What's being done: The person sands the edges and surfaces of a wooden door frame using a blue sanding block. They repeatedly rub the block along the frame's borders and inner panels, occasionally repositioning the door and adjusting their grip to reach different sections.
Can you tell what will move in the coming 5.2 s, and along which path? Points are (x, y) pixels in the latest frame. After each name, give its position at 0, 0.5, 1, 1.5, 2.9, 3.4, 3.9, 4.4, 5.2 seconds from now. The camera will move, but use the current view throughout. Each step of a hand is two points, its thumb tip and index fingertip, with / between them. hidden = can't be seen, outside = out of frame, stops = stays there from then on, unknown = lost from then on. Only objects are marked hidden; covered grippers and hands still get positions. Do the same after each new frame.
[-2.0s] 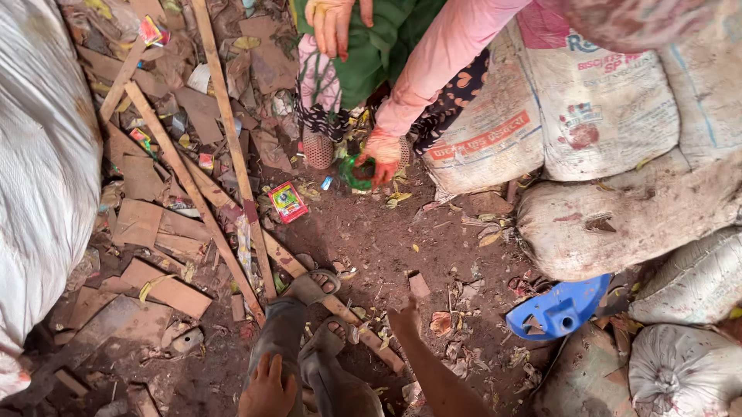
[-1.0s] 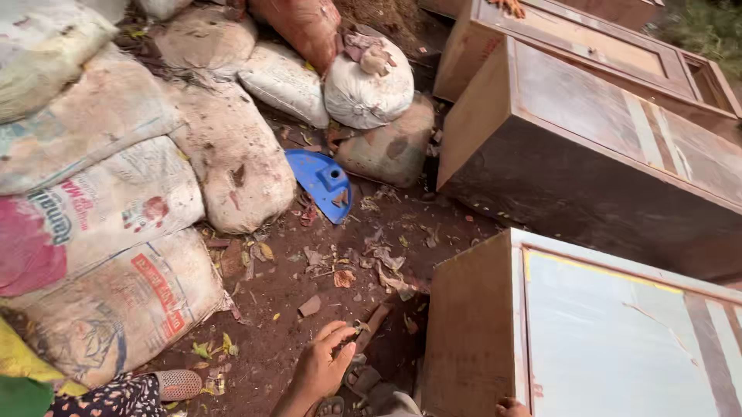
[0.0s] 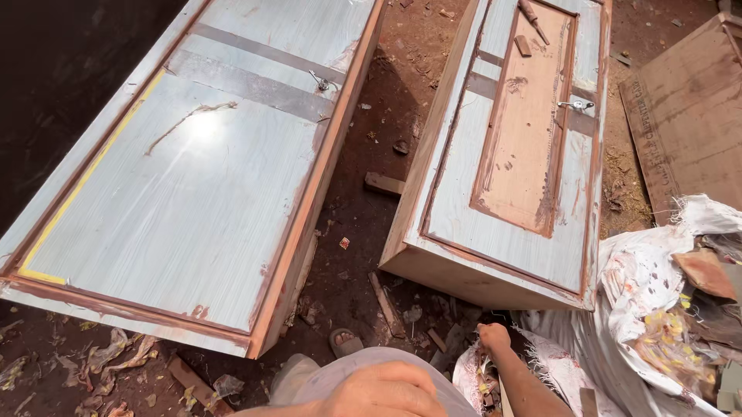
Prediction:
folded brown and blue sandpaper: (523, 45) (523, 45) (523, 45) (523, 45) (523, 45) (523, 45) (527, 43) outside outside
left hand: outside (505, 115)/(505, 126) (325, 71)/(326, 69) (331, 111)/(326, 114) outside outside outside outside outside
right hand: (475, 320)/(477, 328) (445, 306)/(446, 313) (445, 202)/(449, 209) (439, 130)/(440, 139) (500, 59)/(501, 69) (517, 58)/(529, 66) (517, 51)/(528, 57) outside outside

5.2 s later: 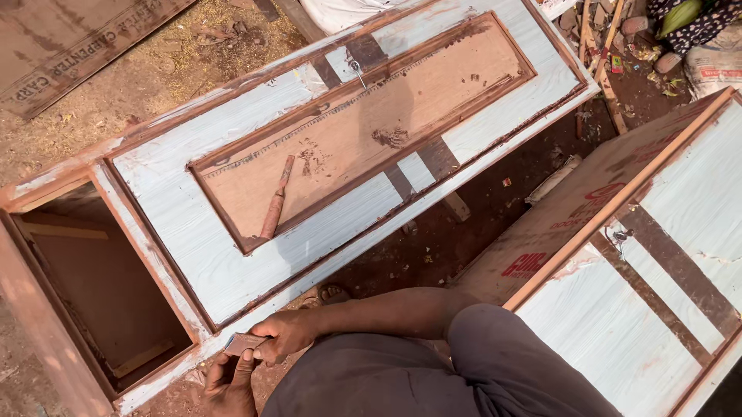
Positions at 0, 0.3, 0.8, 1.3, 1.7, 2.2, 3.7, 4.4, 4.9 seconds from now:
folded brown and blue sandpaper: (246, 345) (310, 297) (347, 293) (314, 338) (335, 316) (327, 306) (394, 277) (400, 234) (483, 176)
left hand: (247, 351)/(239, 343) (293, 311)/(292, 304) (332, 306)/(329, 314) (304, 348)/(308, 351) (291, 335)/(292, 336) (272, 333)/(275, 335) (319, 290)/(318, 292) (380, 207)/(375, 204) (431, 162)/(423, 143)
right hand: (266, 362)/(255, 348) (309, 309)/(297, 292) (343, 302)/(338, 272) (308, 344)/(304, 314) (329, 315)/(318, 316) (328, 303)/(324, 302) (396, 262)/(394, 270) (396, 228)/(394, 233) (466, 180)/(461, 179)

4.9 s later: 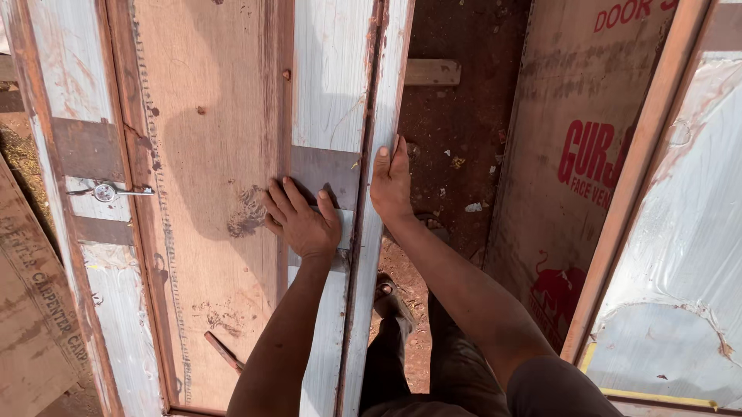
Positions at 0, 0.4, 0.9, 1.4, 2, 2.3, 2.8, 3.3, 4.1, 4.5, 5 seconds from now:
folded brown and blue sandpaper: (395, 147) (401, 55) outside (406, 38) (389, 233) (407, 114) outside outside outside (416, 59) (410, 137)
left hand: (320, 200)/(283, 188) (324, 212)/(284, 199) (327, 214)/(285, 202) (327, 209)/(285, 197) (322, 210)/(282, 195) (300, 139)/(265, 135) (321, 19)/(267, 18) (325, 33)/(272, 32) (319, 32)/(267, 31) (316, 16)/(268, 22) (310, 1)/(264, 8)
right hand: (383, 171)/(379, 159) (383, 51)/(384, 54) outside/(388, 3) (386, 51)/(391, 60) (376, 234)/(387, 231) (392, 108)/(406, 114) outside outside outside (401, 43)/(408, 54) (387, 131)/(405, 142)

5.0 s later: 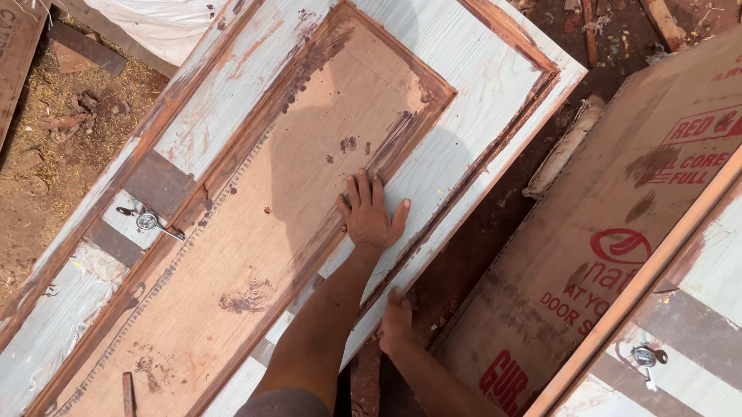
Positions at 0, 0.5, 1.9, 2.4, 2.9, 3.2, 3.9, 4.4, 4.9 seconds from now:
folded brown and blue sandpaper: (406, 299) outside hidden hidden hidden hidden hidden hidden hidden
left hand: (406, 200)/(374, 175) (314, 359)/(292, 321) (299, 409)/(312, 397) outside outside outside outside outside outside
right hand: (394, 287)/(400, 296) (313, 416)/(313, 412) (194, 397)/(168, 384) (188, 393)/(166, 377) (192, 396)/(168, 377) (193, 412)/(166, 402) (206, 388)/(178, 377) (207, 401)/(178, 389) (207, 391)/(177, 382)

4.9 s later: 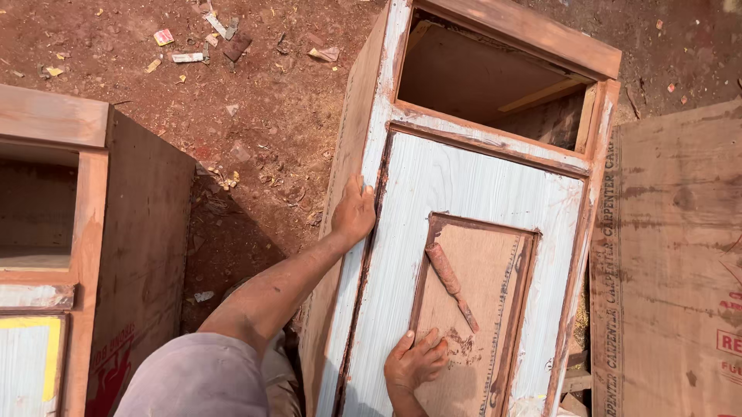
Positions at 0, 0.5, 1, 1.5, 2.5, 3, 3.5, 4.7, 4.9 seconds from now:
left hand: (367, 191)/(352, 177) (363, 246)/(342, 226) (373, 172)/(355, 157) (384, 160)/(360, 136) (401, 75)/(376, 53) (409, 32)/(389, 16) (405, 34)/(395, 39) (380, 177)/(353, 158) (396, 98)/(372, 95)
right hand: (414, 336)/(441, 332) (397, 317)/(430, 305) (442, 112)/(466, 120) (441, 114)/(456, 120) (436, 109)/(454, 112) (434, 115)/(450, 120) (435, 119)/(452, 122) (435, 117)/(449, 118) (436, 122)/(448, 123)

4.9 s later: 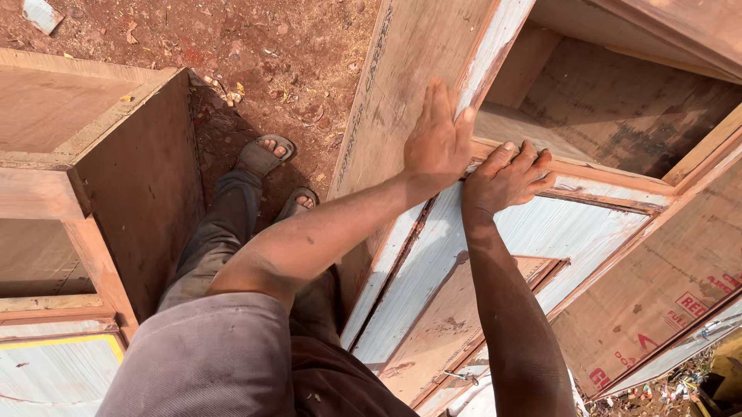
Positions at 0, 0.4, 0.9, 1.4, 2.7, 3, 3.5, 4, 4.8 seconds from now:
folded brown and blue sandpaper: hidden hidden hidden (333, 293) (377, 388) (327, 340) (311, 289) (316, 332) outside
left hand: (465, 118)/(433, 86) (428, 190)/(406, 160) (416, 192)/(401, 177) (334, 304)/(334, 298) (397, 377)/(390, 368) (386, 351)/(371, 334) (419, 267)/(451, 247) (431, 225)/(461, 228) outside
right hand: (509, 146)/(526, 142) (510, 155)/(530, 155) (504, 150)/(519, 150) (473, 201)/(501, 184) (398, 393)/(401, 358) (343, 353)/(336, 318) (329, 296)/(331, 289) (327, 334)/(334, 326) outside

